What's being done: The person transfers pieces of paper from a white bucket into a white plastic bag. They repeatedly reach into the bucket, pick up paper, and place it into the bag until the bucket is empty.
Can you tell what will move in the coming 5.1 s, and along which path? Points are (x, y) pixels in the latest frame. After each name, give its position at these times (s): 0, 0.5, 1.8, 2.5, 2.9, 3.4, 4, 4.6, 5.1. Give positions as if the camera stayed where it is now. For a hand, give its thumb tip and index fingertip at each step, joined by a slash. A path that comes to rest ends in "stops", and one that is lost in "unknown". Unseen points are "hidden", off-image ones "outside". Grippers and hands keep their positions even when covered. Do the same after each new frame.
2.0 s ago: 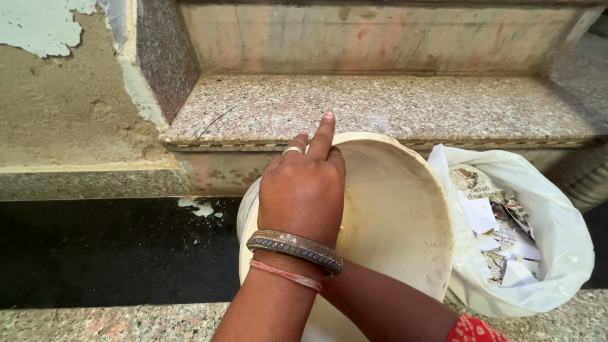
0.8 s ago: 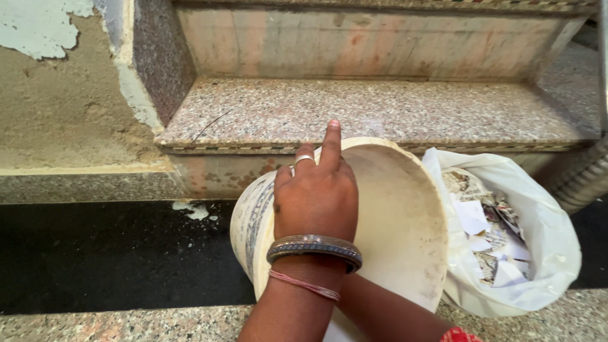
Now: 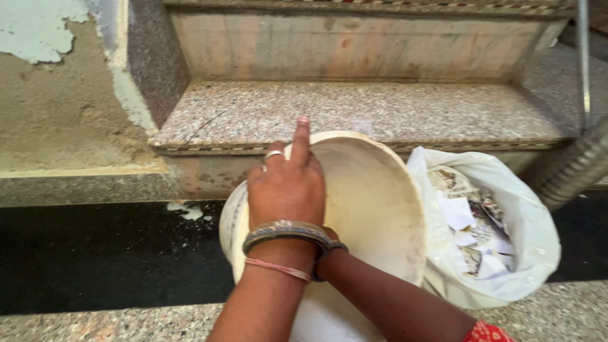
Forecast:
left hand: (308, 173)/(302, 165) (311, 172)/(306, 165) (345, 173)/(348, 142) (340, 171)/(343, 139) (337, 173)/(341, 140) (330, 174)/(331, 144) (334, 186)/(331, 164) (324, 176)/(325, 149) (322, 183)/(324, 155)
right hand: (293, 261)/(296, 244) (336, 279)/(333, 267) (439, 258)/(429, 231) (447, 232)/(435, 208) (399, 231)/(385, 223) (340, 263)/(335, 256) (313, 249)/(310, 246) (309, 250)/(308, 251) (337, 240)/(335, 245)

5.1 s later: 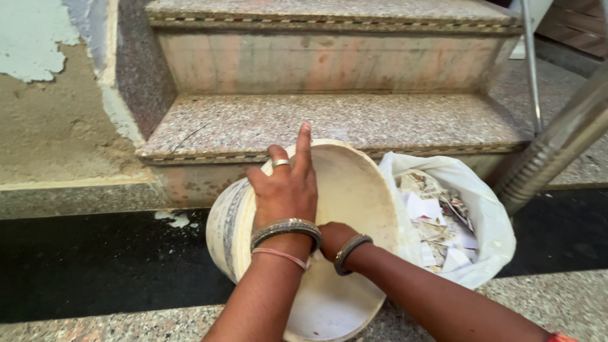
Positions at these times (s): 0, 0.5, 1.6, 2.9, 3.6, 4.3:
bunch of white paper scraps: hidden (378, 217) (432, 222) (431, 209) stops
left hand: (299, 186)/(301, 161) (296, 176)/(298, 152) (296, 176)/(296, 153) (283, 182)/(284, 157) (299, 182)/(297, 165) (290, 183)/(286, 167)
right hand: (320, 242)/(318, 247) (384, 218)/(377, 208) (416, 255)/(406, 229) (373, 209)/(370, 199) (279, 273)/(270, 253) (285, 280)/(279, 261)

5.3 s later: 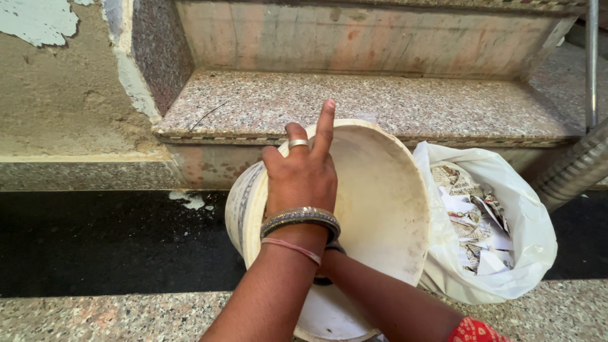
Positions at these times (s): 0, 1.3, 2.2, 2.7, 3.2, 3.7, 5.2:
white plastic bucket: (330, 228) (320, 225) (316, 217) (315, 217) (321, 220) stops
thin paper strips: hidden (306, 247) (455, 172) hidden hidden hidden hidden
left hand: (317, 169)/(312, 154) (306, 162)/(302, 148) (301, 159)/(301, 134) (301, 159)/(302, 138) (305, 155)/(301, 138) (310, 163)/(306, 150) (310, 163)/(306, 154)
right hand: (289, 268)/(288, 249) (307, 264)/(308, 235) (452, 221)/(464, 187) (433, 243)/(430, 221) (412, 203)/(406, 198) (307, 230)/(309, 217) (290, 220)/(295, 188)

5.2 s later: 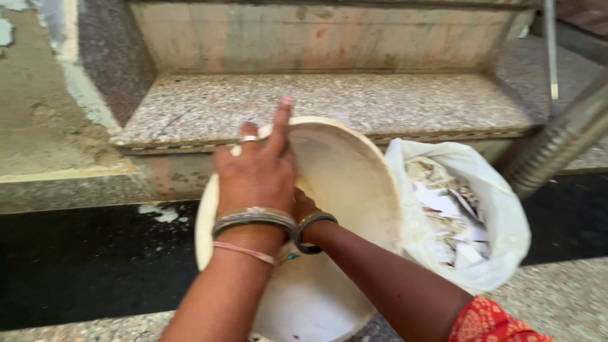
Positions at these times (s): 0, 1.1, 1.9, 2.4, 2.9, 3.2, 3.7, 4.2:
paper scraps with a teal bit: (291, 256) hidden hidden (313, 261) (396, 195) (434, 200) (433, 202) (431, 206)
left hand: (282, 168)/(278, 160) (287, 168)/(284, 156) (291, 172)/(289, 159) (287, 176)/(286, 167) (281, 164)/(281, 142) (285, 163)/(283, 145) (280, 162)/(277, 147) (290, 171)/(287, 154)
right hand: (271, 227)/(275, 193) (275, 233)/(276, 207) (269, 259)/(271, 247) (295, 258)/(299, 252) (383, 193)/(387, 185) (434, 187)/(435, 181) (421, 217)/(414, 198) (310, 261)/(308, 242)

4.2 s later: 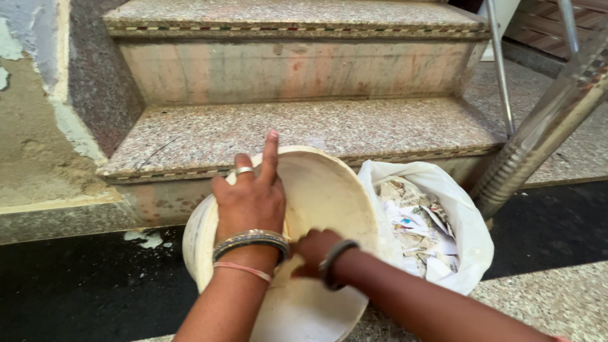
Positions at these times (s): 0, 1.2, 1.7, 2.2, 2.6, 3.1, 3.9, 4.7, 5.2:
small pale paper scrap: hidden hidden hidden (298, 258) (370, 206) hidden hidden hidden hidden
left hand: (269, 191)/(266, 176) (270, 182)/(270, 134) (263, 186)/(264, 171) (263, 189)/(259, 181) (262, 182)/(257, 174) (258, 185)/(253, 178) (262, 190)/(259, 180) (251, 184)/(247, 182) (255, 192)/(252, 184)
right hand: (294, 277)/(292, 259) (264, 278)/(266, 269) (267, 284)/(267, 279) (301, 252)/(294, 250) (379, 204)/(374, 199) (411, 229)/(397, 222) (287, 248)/(276, 230) (266, 250)/(277, 227) (273, 246)/(283, 226)

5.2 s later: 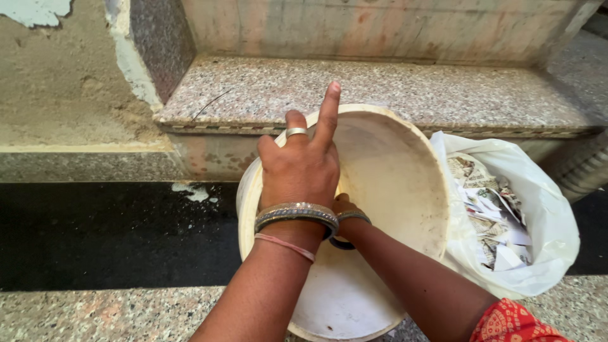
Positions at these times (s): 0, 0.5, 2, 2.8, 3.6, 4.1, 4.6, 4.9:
left hand: (314, 157)/(311, 148) (329, 151)/(325, 136) (340, 158)/(337, 146) (329, 157)/(329, 150) (327, 155)/(331, 129) (324, 158)/(325, 130) (328, 157)/(329, 132) (329, 153)/(334, 125)
right hand: (312, 215)/(323, 196) (307, 212)/(314, 197) (323, 185)/(323, 170) (331, 230)/(332, 229) (451, 175)/(444, 168) (448, 232)/(442, 212) (444, 232)/(439, 210) (447, 187)/(448, 173)

